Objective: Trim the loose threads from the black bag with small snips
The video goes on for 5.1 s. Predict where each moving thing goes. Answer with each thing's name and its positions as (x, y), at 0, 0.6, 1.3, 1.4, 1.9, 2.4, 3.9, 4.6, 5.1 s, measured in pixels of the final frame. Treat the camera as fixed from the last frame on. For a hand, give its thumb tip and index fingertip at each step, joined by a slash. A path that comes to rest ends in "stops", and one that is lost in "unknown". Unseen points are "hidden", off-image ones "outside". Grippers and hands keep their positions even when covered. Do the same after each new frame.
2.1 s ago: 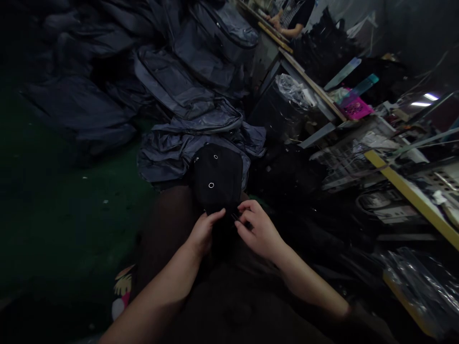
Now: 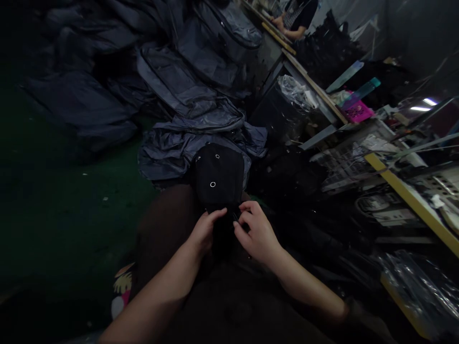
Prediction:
right hand: (238, 225)/(240, 229) (239, 225)/(240, 229) (239, 225)/(240, 228) (239, 225)/(240, 228) (239, 225)/(241, 228) (239, 226)/(240, 228) (239, 226)/(242, 229) (247, 217)/(248, 223) (238, 223)/(241, 229)

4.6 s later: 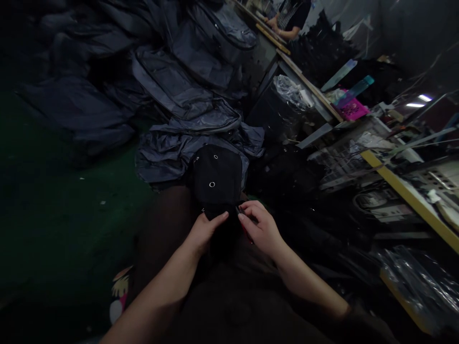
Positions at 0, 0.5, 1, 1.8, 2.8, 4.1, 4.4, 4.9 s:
small thread snips: (243, 220) (233, 219) (230, 220) (229, 220) (233, 214) (242, 218) (271, 199) (243, 218)
left hand: (229, 214)/(231, 207) (223, 209)/(225, 208) stops
right hand: (242, 217)/(244, 222) (234, 223)/(236, 228) (230, 224)/(233, 230) (230, 225)/(231, 229) (233, 216)/(232, 220) (233, 213)/(235, 216) (261, 193)/(262, 195) (233, 219)/(232, 215)

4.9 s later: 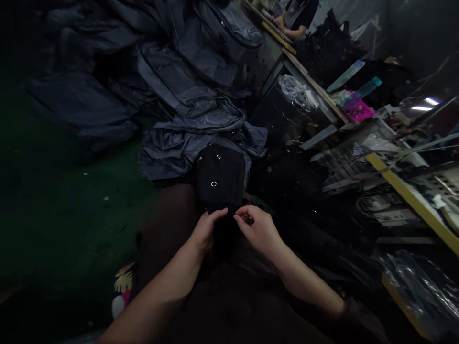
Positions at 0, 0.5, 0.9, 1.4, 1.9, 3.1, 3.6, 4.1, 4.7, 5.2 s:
black bag: (221, 183) (220, 183) (221, 183) (221, 184) (221, 183) (221, 183) (227, 181) (262, 171) (303, 200) (285, 195)
small thread snips: (247, 219) (244, 215) (250, 203) (250, 211) (244, 217) (259, 215) (264, 222) (346, 211) (358, 260) (361, 267)
left hand: (228, 210)/(230, 206) (227, 211)/(229, 209) (228, 210)/(230, 207) (228, 210)/(231, 206) (228, 210)/(231, 207) (232, 210)/(233, 204) (231, 203)/(225, 193) (262, 213)/(255, 189) (317, 228)/(290, 219) (288, 222)/(274, 213)
right hand: (238, 219)/(236, 216) (239, 219)/(235, 218) (236, 205)/(235, 208) (237, 211)/(241, 213) (235, 216)/(236, 217) (250, 216)/(247, 209) (261, 221)/(254, 214) (353, 216)/(340, 223) (359, 268)/(366, 282) (360, 276)/(373, 291)

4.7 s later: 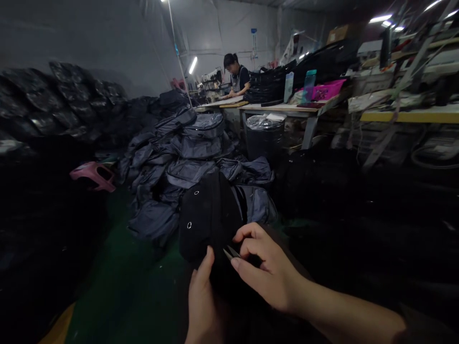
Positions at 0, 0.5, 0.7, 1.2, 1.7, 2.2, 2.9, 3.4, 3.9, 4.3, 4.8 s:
small thread snips: (235, 257) (238, 261) (237, 261) (236, 259) (237, 259) (238, 259) (237, 259) (240, 262) (240, 262) (241, 263) (243, 273)
left hand: (214, 246)/(220, 245) (218, 247)/(225, 243) (219, 247)/(226, 243) (220, 247)/(224, 243) stops
right hand: (236, 262)/(246, 270) (240, 267)/(252, 275) (240, 268)/(250, 275) (240, 269)/(248, 272) (242, 269)/(252, 272) (244, 269)/(253, 273) (241, 270)/(250, 270) (246, 272)/(255, 272) (246, 273)/(256, 272) (247, 274)/(255, 273) (246, 280)/(248, 279)

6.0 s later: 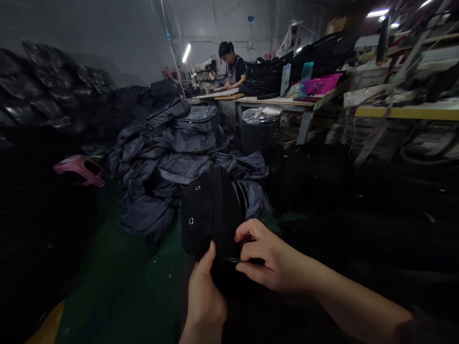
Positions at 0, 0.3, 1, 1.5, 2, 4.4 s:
black bag: (213, 226) (206, 231) (184, 247) (184, 247) (184, 247) (192, 258)
small thread snips: (236, 261) (234, 260) (229, 249) (228, 255) (207, 274) (243, 281)
left hand: (216, 242)/(218, 232) (212, 245)/(216, 234) (172, 297)/(165, 294) (180, 280)/(180, 286) (176, 292)/(172, 303) (120, 205)/(123, 207)
right hand: (241, 273)/(248, 272) (238, 273)/(240, 272) (229, 251)/(225, 258) (230, 258)/(227, 264) (208, 281)/(204, 269) (236, 293)/(246, 284)

